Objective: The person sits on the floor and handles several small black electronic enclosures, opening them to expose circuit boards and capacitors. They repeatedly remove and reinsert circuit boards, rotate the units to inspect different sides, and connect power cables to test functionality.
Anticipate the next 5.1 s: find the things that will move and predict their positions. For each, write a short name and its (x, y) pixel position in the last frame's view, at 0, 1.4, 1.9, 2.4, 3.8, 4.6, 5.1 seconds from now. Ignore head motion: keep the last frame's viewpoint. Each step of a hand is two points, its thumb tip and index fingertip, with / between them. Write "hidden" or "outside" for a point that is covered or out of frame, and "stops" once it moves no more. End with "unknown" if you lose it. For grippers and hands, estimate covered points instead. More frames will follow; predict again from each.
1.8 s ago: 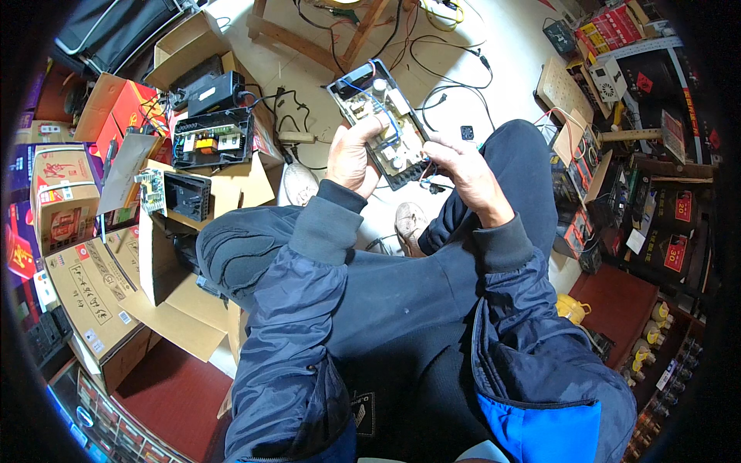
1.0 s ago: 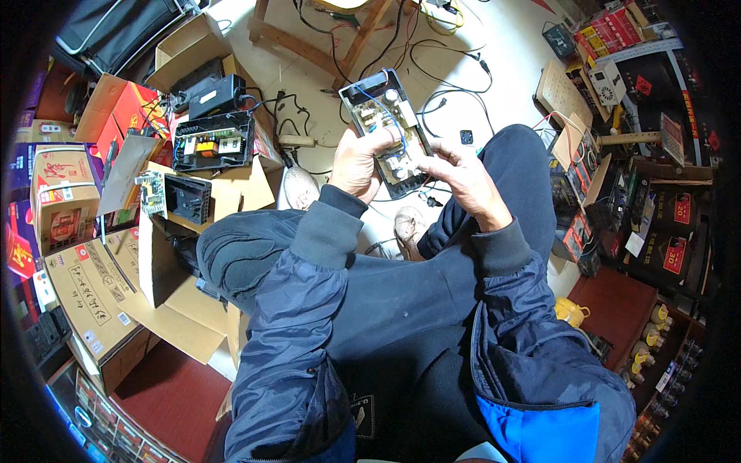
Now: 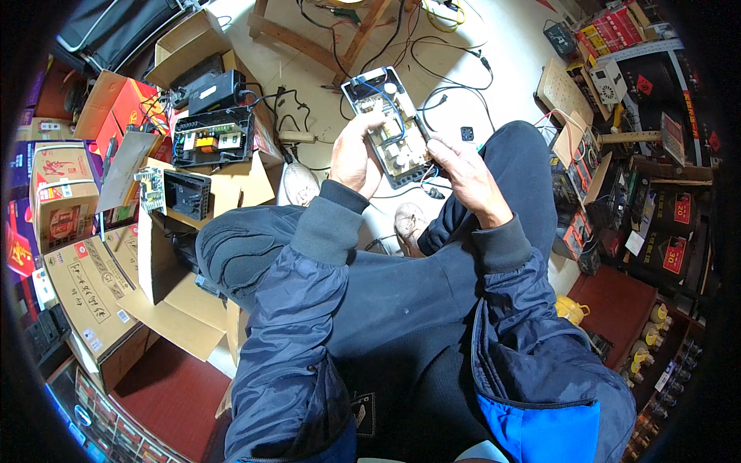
black plastic charger casing: (389, 126) (358, 107) (356, 107) (358, 107) (382, 129) (376, 121) (385, 137)
charger circuit board with blue wire and cord: (390, 126) (359, 107) (357, 107) (359, 108) (383, 128) (379, 121) (387, 137)
left hand: (374, 117)/(383, 109) (354, 117)/(347, 101) (358, 115)/(343, 105) (357, 114)/(347, 101) (404, 147)/(391, 125) (384, 144)/(377, 120) (392, 151)/(381, 133)
right hand: (434, 147)/(420, 140) (425, 153)/(412, 140) (408, 162)/(402, 163) (406, 162)/(401, 168) (424, 182)/(426, 206) (411, 171)/(402, 191) (424, 172)/(422, 190)

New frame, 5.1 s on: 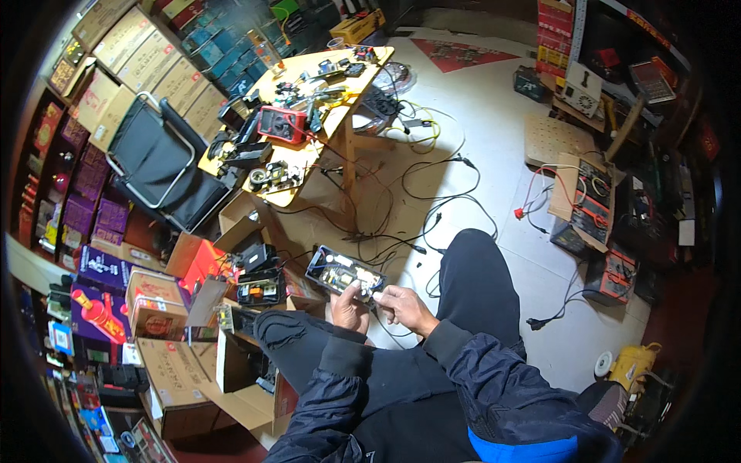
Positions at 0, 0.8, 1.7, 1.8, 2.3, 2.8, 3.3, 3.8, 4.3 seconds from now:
black plastic charger casing: (345, 277) (338, 269) (331, 272) (324, 277) (333, 286) (335, 285) (334, 288) (326, 297) (330, 293)
charger circuit board with blue wire and cord: (346, 277) (339, 270) (331, 272) (324, 277) (333, 287) (334, 286) (333, 288) (325, 298) (328, 293)
left hand: (355, 285)/(349, 274) (332, 273)/(342, 266) (331, 284)/(339, 279) (324, 289)/(332, 284) (338, 301)/(343, 291) (343, 300)/(348, 293) (342, 301)/(348, 293) (326, 308)/(333, 298) (327, 304)/(334, 293)
right hand: (377, 294)/(382, 307) (360, 295)/(364, 299) (348, 297)/(350, 296) (342, 303)/(348, 301) (355, 308)/(357, 302) (358, 312)/(362, 306) (356, 315)/(360, 309) (342, 319)/(346, 314) (346, 317)/(350, 307)

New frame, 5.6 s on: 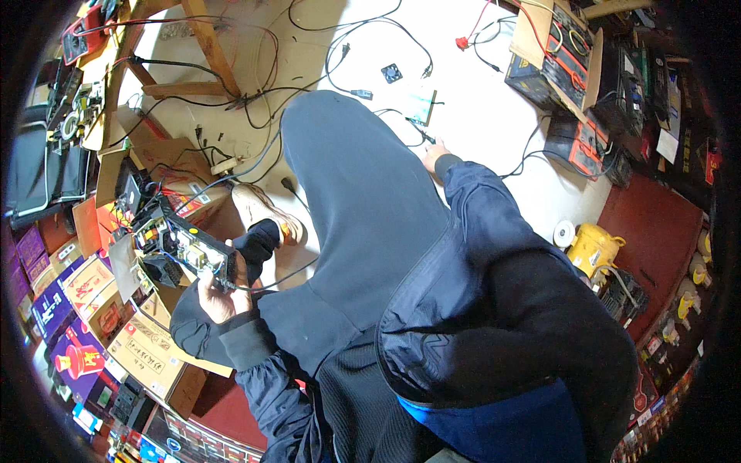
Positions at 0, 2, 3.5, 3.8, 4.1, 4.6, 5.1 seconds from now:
black plastic charger casing: (197, 250) (211, 224) (202, 222) stops
charger circuit board with blue wire and cord: (193, 251) (209, 224) (201, 223) stops
bare green circuit board with black cables: (421, 106) hidden (491, 117) (491, 117) (491, 118) (493, 120) (497, 124)
left hand: (208, 273)/(203, 247) (215, 248)/(212, 217) (210, 246)/(209, 213) stops

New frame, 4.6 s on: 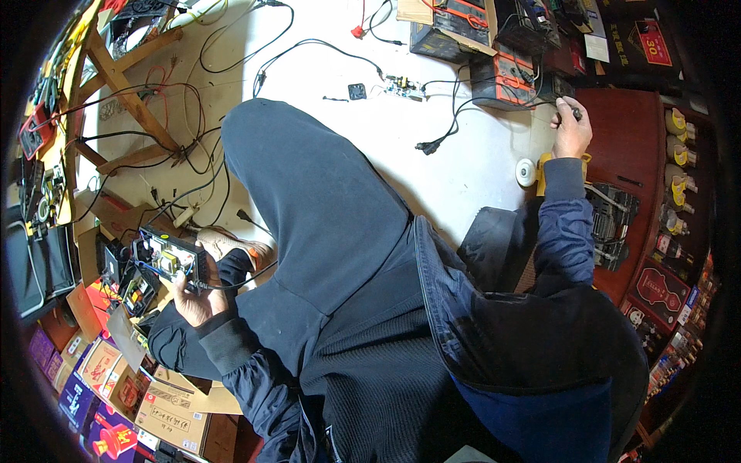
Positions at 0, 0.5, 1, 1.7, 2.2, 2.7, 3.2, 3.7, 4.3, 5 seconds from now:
black plastic charger casing: (171, 258) (173, 258) (173, 260) (175, 260) (110, 323) (89, 336) (128, 256) (182, 178) (197, 159) (162, 251)
charger circuit board with blue wire and cord: (170, 259) (171, 259) (172, 261) (173, 260) (109, 333) (88, 339) (128, 257) (182, 178) (197, 159) (161, 252)
bare green circuit board with black cables: (404, 88) (404, 88) (392, 109) (390, 111) (390, 110) (392, 107) hidden hidden (394, 102) (389, 111)
left hand: (181, 275)/(180, 253) (182, 276)/(176, 249) (181, 277)/(179, 253) (184, 279)/(181, 256) (137, 350)/(124, 310) (110, 356)/(89, 317) (155, 280)/(136, 236) (200, 195)/(193, 170) (211, 175)/(208, 157) (179, 274)/(173, 242)
right hand: (560, 99)/(562, 98) (491, 109)/(494, 129) (426, 205)/(432, 214) (417, 189)/(421, 188) (411, 188)/(418, 185) (411, 164)/(420, 161) (436, 162)/(442, 159) (458, 182)/(464, 180) (474, 196)/(479, 193) (400, 170)/(404, 166)

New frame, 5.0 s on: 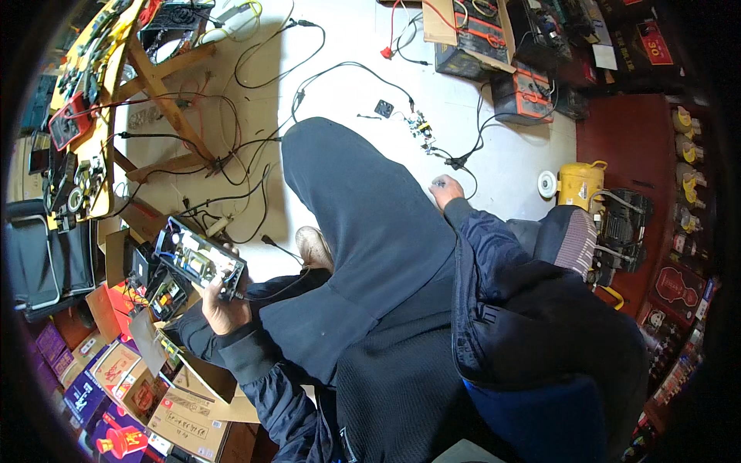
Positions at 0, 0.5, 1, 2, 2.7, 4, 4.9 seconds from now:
black plastic charger casing: (199, 258) (200, 249) (204, 236) (205, 235) (206, 235) (203, 233) (138, 174)
charger circuit board with blue wire and cord: (198, 259) (199, 250) (202, 236) (204, 236) (204, 236) (202, 234) (143, 173)
bare green circuit board with black cables: (420, 130) (419, 129) (420, 130) (433, 134) (432, 135) (456, 131) hidden
left hand: (217, 281)/(210, 250) (209, 272)/(208, 248) (212, 263)/(212, 237) (214, 262)/(212, 238) (213, 261)/(213, 236) (222, 263)/(213, 225) (121, 202)/(141, 157)
right hand: (431, 187)/(435, 183) (434, 169)/(438, 161) (437, 166)/(442, 164) (450, 163)/(456, 159) (449, 162)/(456, 160) (478, 145)/(485, 145) (190, 162)/(189, 134)

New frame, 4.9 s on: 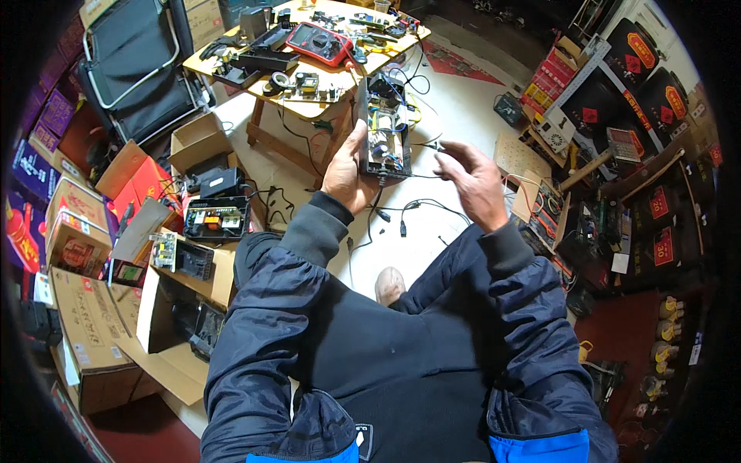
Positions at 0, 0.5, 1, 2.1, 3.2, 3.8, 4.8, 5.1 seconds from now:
black plastic charger casing: (383, 130) (333, 163) (331, 187) (324, 186) (327, 185) (294, 183) (217, 184) (219, 183)
charger circuit board with blue wire and cord: (387, 133) (343, 161) (340, 185) (335, 185) (348, 188) (374, 165) (354, 235) (330, 240)
left hand: (356, 126)/(389, 126) (337, 170)/(338, 152) (329, 195)/(343, 177) (326, 193)/(325, 171) (332, 191)/(320, 165) (291, 187)/(301, 176) (190, 191)/(208, 165) (191, 184)/(210, 164)
right hand: (442, 159)/(439, 148) (350, 173)/(354, 175) (343, 141)/(353, 134) (333, 191)/(345, 172) (353, 192)/(360, 175) (397, 168)/(397, 157) (359, 233)/(361, 230) (331, 244)/(334, 241)

